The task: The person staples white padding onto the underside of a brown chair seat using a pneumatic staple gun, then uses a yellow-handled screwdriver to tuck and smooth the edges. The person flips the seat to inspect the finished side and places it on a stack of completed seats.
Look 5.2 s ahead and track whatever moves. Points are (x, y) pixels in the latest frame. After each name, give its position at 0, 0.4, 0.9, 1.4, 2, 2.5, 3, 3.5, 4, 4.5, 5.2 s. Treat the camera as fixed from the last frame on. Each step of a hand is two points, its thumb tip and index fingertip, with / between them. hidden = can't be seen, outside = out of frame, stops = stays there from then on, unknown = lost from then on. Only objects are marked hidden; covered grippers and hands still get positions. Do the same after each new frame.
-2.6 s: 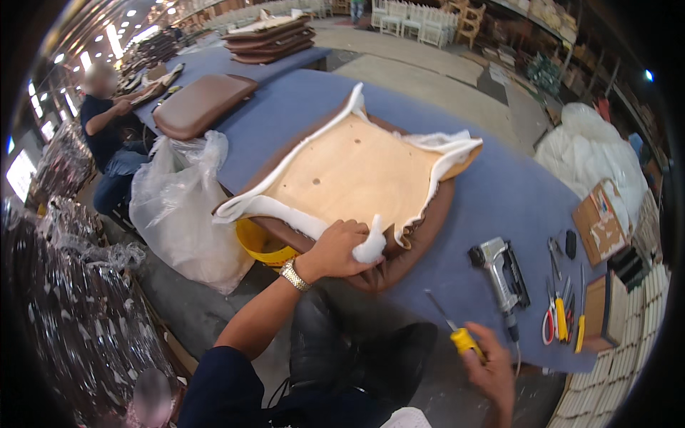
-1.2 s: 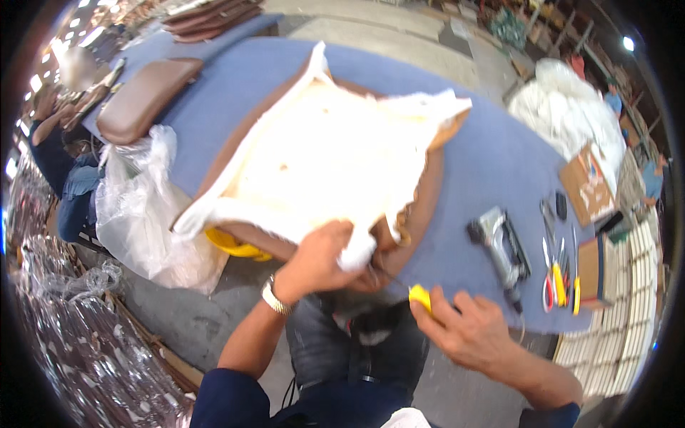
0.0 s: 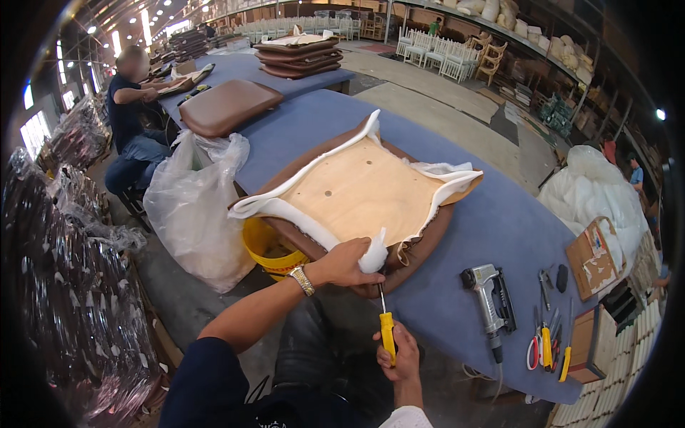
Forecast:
brown chair seat with white padding: (359, 198) (352, 197) (365, 203) (365, 203) (365, 203) (365, 203) (371, 198) (363, 211) (360, 216) (367, 223) (369, 226)
yellow-handled screwdriver: (386, 326) (387, 325) (493, 349) (535, 320) (528, 324) stops
silver pneumatic staple gun: (489, 300) (489, 300) (489, 300) (489, 300) (489, 300) (489, 300) (489, 300) (486, 288) (501, 290) (399, 332) (401, 326)
left hand: (381, 281)/(369, 253) (374, 276)/(360, 234) (287, 294)/(286, 302) (344, 256)/(336, 231) (263, 319)/(265, 310) (294, 300)/(292, 286) (375, 284)/(371, 244) (347, 294)/(355, 245) (371, 279)/(370, 263) (364, 268)/(373, 264) (364, 272)/(371, 264)
right hand: (397, 326)/(384, 318) (391, 334)/(388, 314) (494, 355)/(501, 336) (535, 326)/(543, 314) (466, 328)/(468, 320) (398, 288)/(410, 261) (392, 252)/(394, 234) (485, 290)/(497, 271) (495, 291)/(504, 286) (379, 344)/(385, 331) (375, 338)/(393, 320)

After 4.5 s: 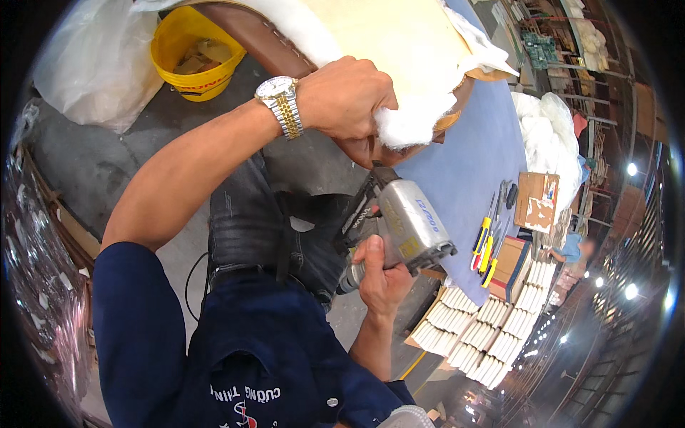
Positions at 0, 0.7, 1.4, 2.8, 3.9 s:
brown chair seat with white padding: (369, 48) (375, 55) (378, 70) (353, 50) (366, 68)
silver pneumatic staple gun: (398, 223) (398, 212) (405, 220) (385, 218) (410, 229)
left hand: (362, 117)/(375, 114) (365, 125)/(378, 115) (364, 135)/(377, 119) (361, 116)/(360, 104) (362, 138)/(371, 125)
right hand: (374, 237)/(378, 216) (366, 225)/(389, 202) (367, 232)/(367, 223) (354, 238)/(376, 211) (376, 244)/(378, 215)

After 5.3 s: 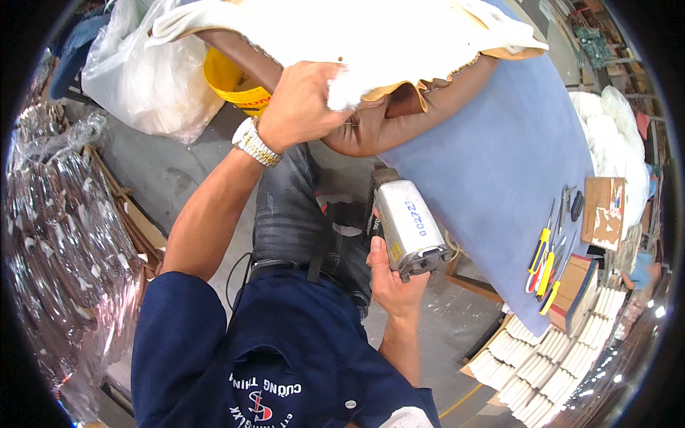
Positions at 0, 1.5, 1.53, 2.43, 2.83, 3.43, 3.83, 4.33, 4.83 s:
brown chair seat with white padding: (359, 43) (370, 60) (370, 62) (355, 39) (352, 42) (359, 53) (360, 57) (348, 38) (349, 41)
silver pneumatic staple gun: (405, 225) (428, 219) (427, 216) (402, 219) (399, 213) (411, 224) (419, 219) (411, 224) (402, 212)
left hand: (369, 103)/(356, 81) (373, 125)/(372, 115) (372, 124)/(369, 113) (370, 102)/(338, 86) (372, 103)/(349, 81) (357, 113)/(359, 95) (360, 119)/(359, 101) (370, 100)/(341, 67) (358, 107)/(344, 80)
right hand: (367, 244)/(377, 231) (382, 250)/(396, 220) (385, 244)/(395, 217) (365, 239)/(378, 223) (360, 235)/(377, 209) (357, 242)/(392, 203) (380, 244)/(393, 213) (378, 244)/(389, 226) (363, 233)/(378, 211)

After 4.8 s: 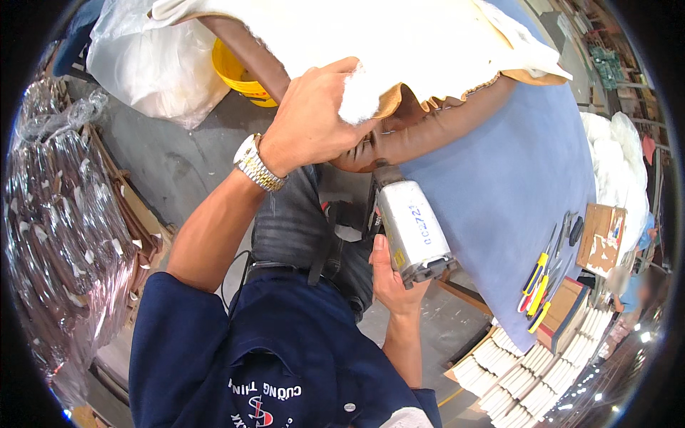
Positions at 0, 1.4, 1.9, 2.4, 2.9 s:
brown chair seat with white padding: (375, 45) (369, 31) (362, 33) (376, 62) (404, 21)
silver pneumatic staple gun: (409, 228) (430, 218) (423, 206) (406, 216) (534, 210)
left hand: (377, 117)/(364, 86) (380, 101)/(350, 77) (389, 114)/(370, 86) (388, 123)/(370, 94) (381, 86)/(363, 66)
right hand: (368, 246)/(385, 225) (397, 233)/(413, 206) (390, 227)/(399, 199) (374, 235)/(381, 215) (524, 224)/(544, 205)

